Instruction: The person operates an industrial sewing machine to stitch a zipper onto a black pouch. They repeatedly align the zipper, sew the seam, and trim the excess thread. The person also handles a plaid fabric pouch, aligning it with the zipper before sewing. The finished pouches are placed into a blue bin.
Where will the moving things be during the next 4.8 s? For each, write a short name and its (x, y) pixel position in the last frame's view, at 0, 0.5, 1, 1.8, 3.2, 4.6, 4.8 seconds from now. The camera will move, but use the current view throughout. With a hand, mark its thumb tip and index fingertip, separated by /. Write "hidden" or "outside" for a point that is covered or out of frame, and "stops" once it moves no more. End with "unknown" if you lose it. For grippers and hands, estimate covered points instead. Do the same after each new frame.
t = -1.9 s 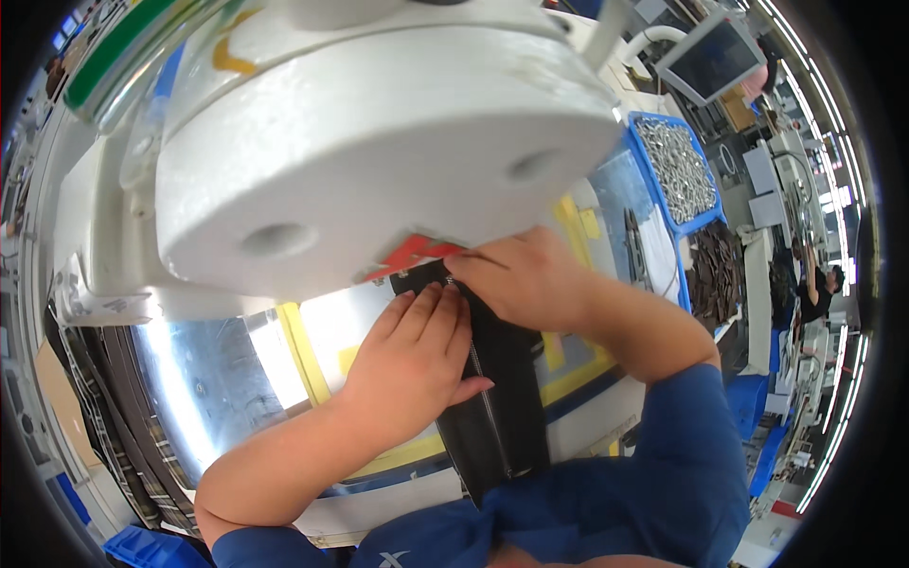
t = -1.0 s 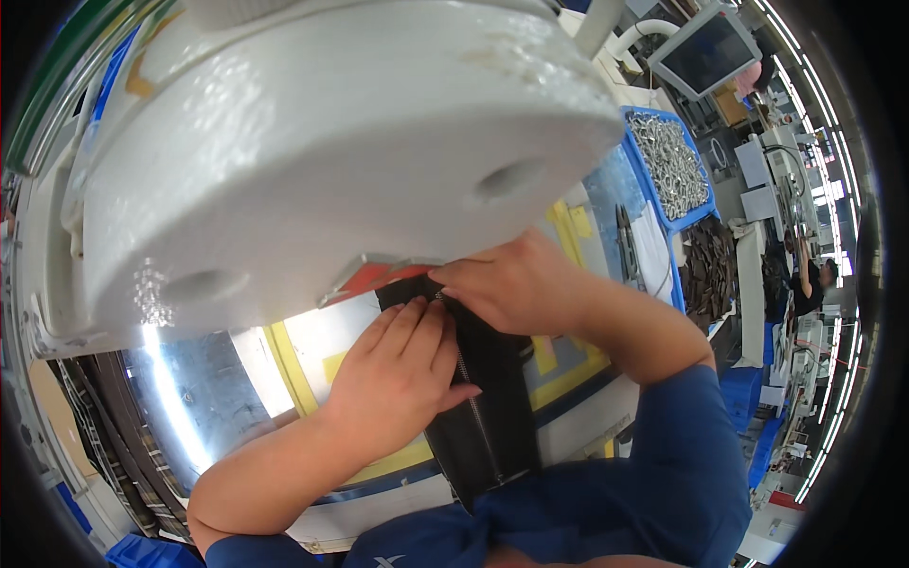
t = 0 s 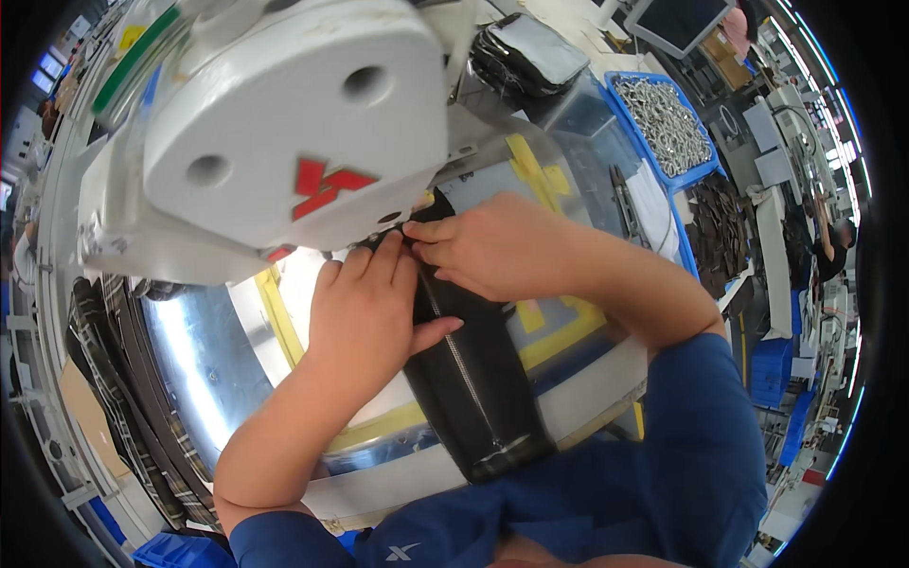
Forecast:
left hand: (446, 328)/(405, 256) (441, 332)/(395, 269) (446, 336)/(397, 265) (432, 341)/(395, 256) (463, 340)/(437, 265) (462, 347)/(431, 253) (463, 347)/(430, 253)
right hand: (448, 276)/(429, 252) (431, 271)/(414, 244) (434, 268)/(423, 250) (418, 279)/(414, 257) (455, 243)/(444, 239) (472, 260)/(446, 230) (467, 264)/(442, 229)

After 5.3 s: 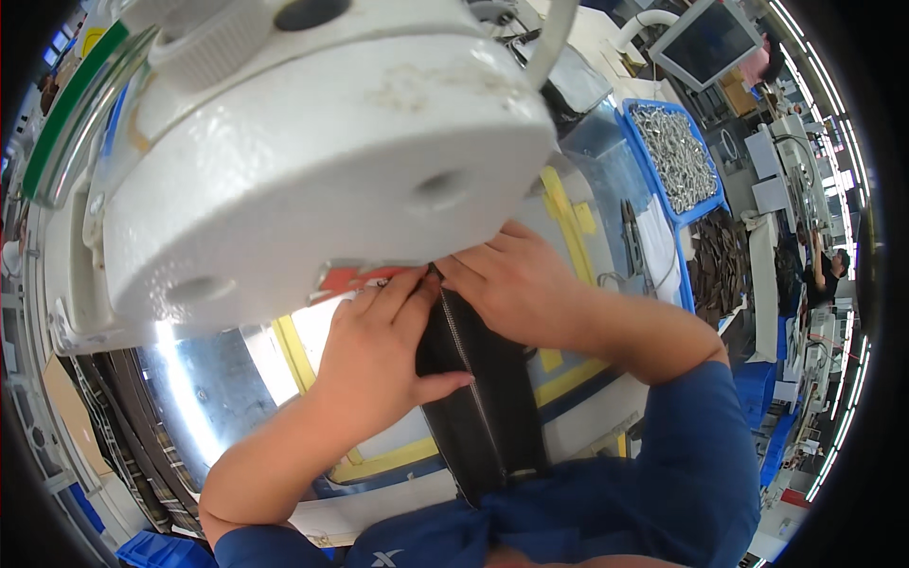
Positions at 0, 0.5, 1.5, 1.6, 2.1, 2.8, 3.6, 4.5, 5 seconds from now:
black zippered panel with plaid end: (472, 381) (462, 372) (445, 389) (446, 389) (445, 401) (442, 394) (443, 398) (435, 374) (424, 367)
small dark piece with pale gray lining: (575, 80) (575, 80) (575, 80) (575, 80) (575, 80) (575, 80) (575, 80) (604, 77) (448, 392)
left hand: (456, 380)/(433, 284) (449, 366)/(419, 280) (436, 363)/(390, 278) (438, 364)/(392, 278) (445, 377)/(394, 281) (445, 388)/(386, 271) (438, 393)/(387, 273) (442, 377)/(387, 270) (389, 354)/(383, 316)
right hand: (462, 285)/(448, 259) (449, 284)/(437, 262) (431, 305)/(423, 275) (432, 304)/(421, 272) (423, 332)/(414, 271) (415, 351)/(412, 258) (416, 356)/(411, 263) (563, 157)/(566, 148) (439, 345)/(437, 321)

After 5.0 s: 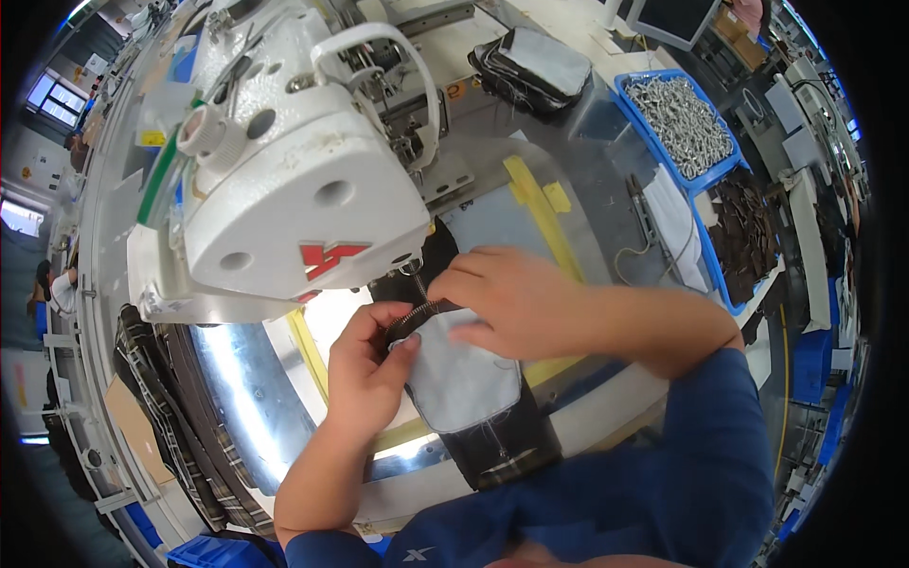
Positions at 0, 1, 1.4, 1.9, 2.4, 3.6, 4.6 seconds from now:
small dark piece with pale gray lining: (457, 369) (447, 372) (451, 379) (453, 383) (455, 388) (430, 330) (413, 302)
left hand: (416, 345)/(408, 311) (405, 360)/(404, 348) (417, 366)/(411, 352) (414, 362)/(410, 351) (406, 349)/(407, 348) (379, 278)/(371, 267) (368, 273)/(355, 257)
right hand: (454, 331)/(447, 308) (454, 348)/(443, 339) (454, 354)/(439, 346) (445, 350)/(438, 338) (437, 337)/(443, 330) (419, 261)/(439, 257) (412, 249)/(432, 245)

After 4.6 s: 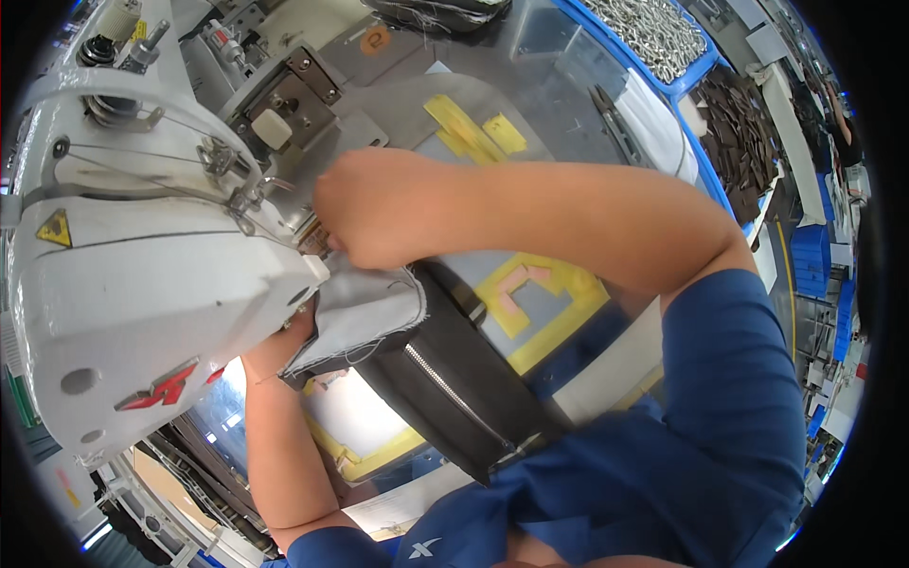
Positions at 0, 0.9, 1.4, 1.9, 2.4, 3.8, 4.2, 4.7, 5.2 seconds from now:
small dark piece with pale gray lining: (362, 305) (366, 301) (371, 301) (366, 296) (368, 292) (390, 309) (394, 310) (387, 316) (406, 295)
left hand: (311, 277)/(292, 264) (315, 289)/(286, 264) (310, 296)/(282, 266) (311, 290)/(298, 277) (312, 322)/(299, 294) (398, 390)/(380, 332) (405, 397)/(386, 327) (407, 399)/(382, 331) (420, 395)/(406, 320)
right hand: (343, 244)/(368, 230) (358, 237)/(376, 223) (368, 233)/(379, 222) (366, 236)/(383, 226) (362, 238)/(384, 228) (364, 226)/(336, 222) (363, 233)/(343, 229) (351, 237)/(324, 231) (384, 206)/(390, 197)

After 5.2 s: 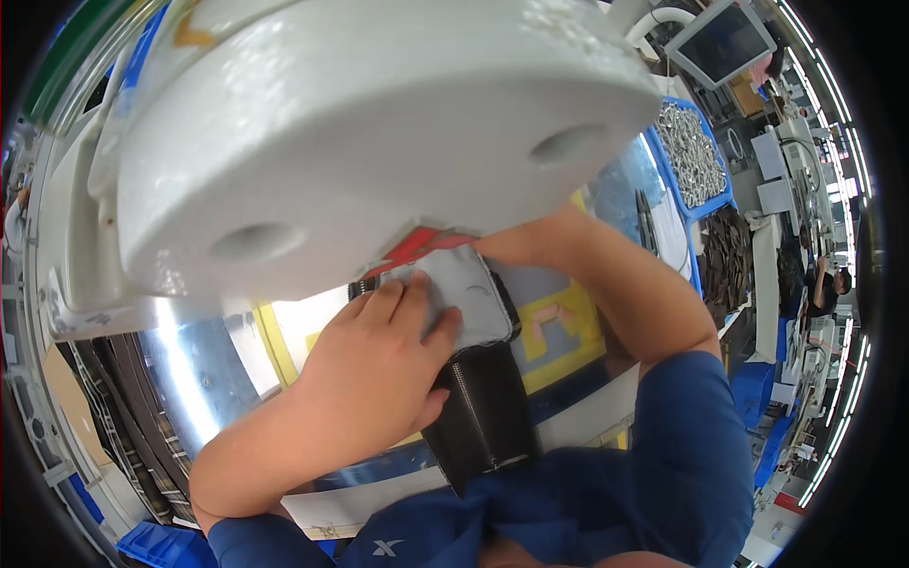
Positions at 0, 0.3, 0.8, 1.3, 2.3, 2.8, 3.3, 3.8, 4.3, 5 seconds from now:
black zippered panel with plaid end: (469, 376) (469, 376) (469, 376) (478, 407) (421, 515) (297, 561) (401, 367) (488, 410) (495, 386) (504, 393)
small dark piece with pale gray lining: (452, 295) (440, 297) (450, 286) (324, 359) (493, 529) (467, 548) (488, 495) (539, 539) (558, 526) (562, 518)
left hand: (432, 391)/(450, 316) (456, 411)/(472, 356) (446, 369)/(458, 344) (218, 404)/(211, 387) unknown
right hand: (458, 213)/(460, 209) (457, 213)/(460, 208) (459, 223)/(473, 218) (524, 388)/(520, 332) (524, 537)/(492, 493) (472, 544)/(439, 518) (489, 476)/(476, 438) (515, 385)/(487, 331) (574, 480)/(553, 433) (559, 499)/(539, 462)

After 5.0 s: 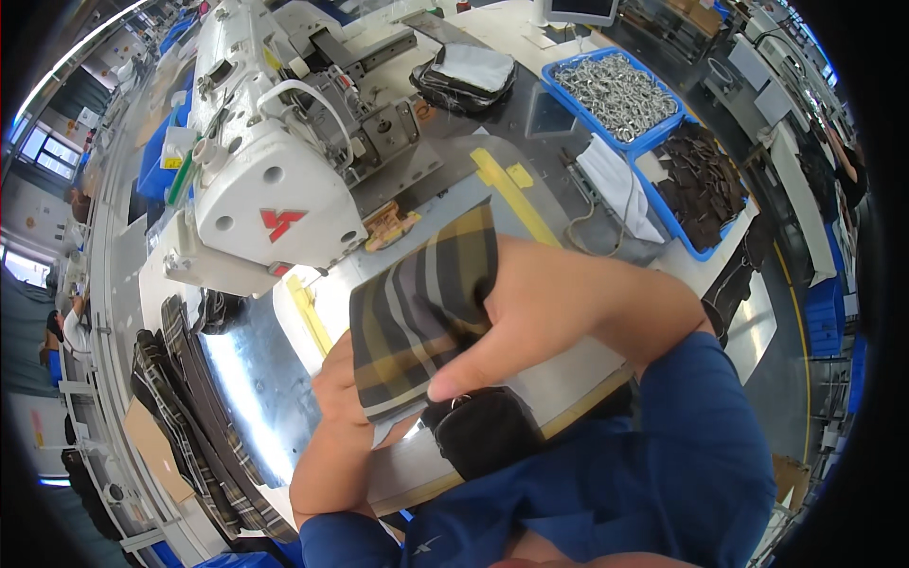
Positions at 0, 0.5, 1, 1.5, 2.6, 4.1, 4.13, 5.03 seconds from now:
black zippered panel with plaid end: (423, 327) (413, 318) (406, 330) (403, 336) (397, 372) (392, 375) (391, 375) (401, 348)
small dark piece with pale gray lining: (487, 432) (486, 428) (490, 433) (489, 436) (476, 447) (459, 460) (459, 460) (473, 446)
left hand: (435, 365)/(429, 344) (417, 384)/(424, 385) (417, 401)/(438, 400) (426, 404)/(442, 406) (431, 423)/(435, 437) (387, 418)/(391, 414) (388, 417)/(391, 414) (437, 413)/(415, 390)
right hand: (438, 386)/(412, 352) (428, 366)/(412, 336) (433, 377)/(419, 334) (422, 370)/(405, 333) (450, 378)/(430, 371) (452, 419)/(442, 406) (452, 418)/(440, 406) (457, 385)/(439, 385)

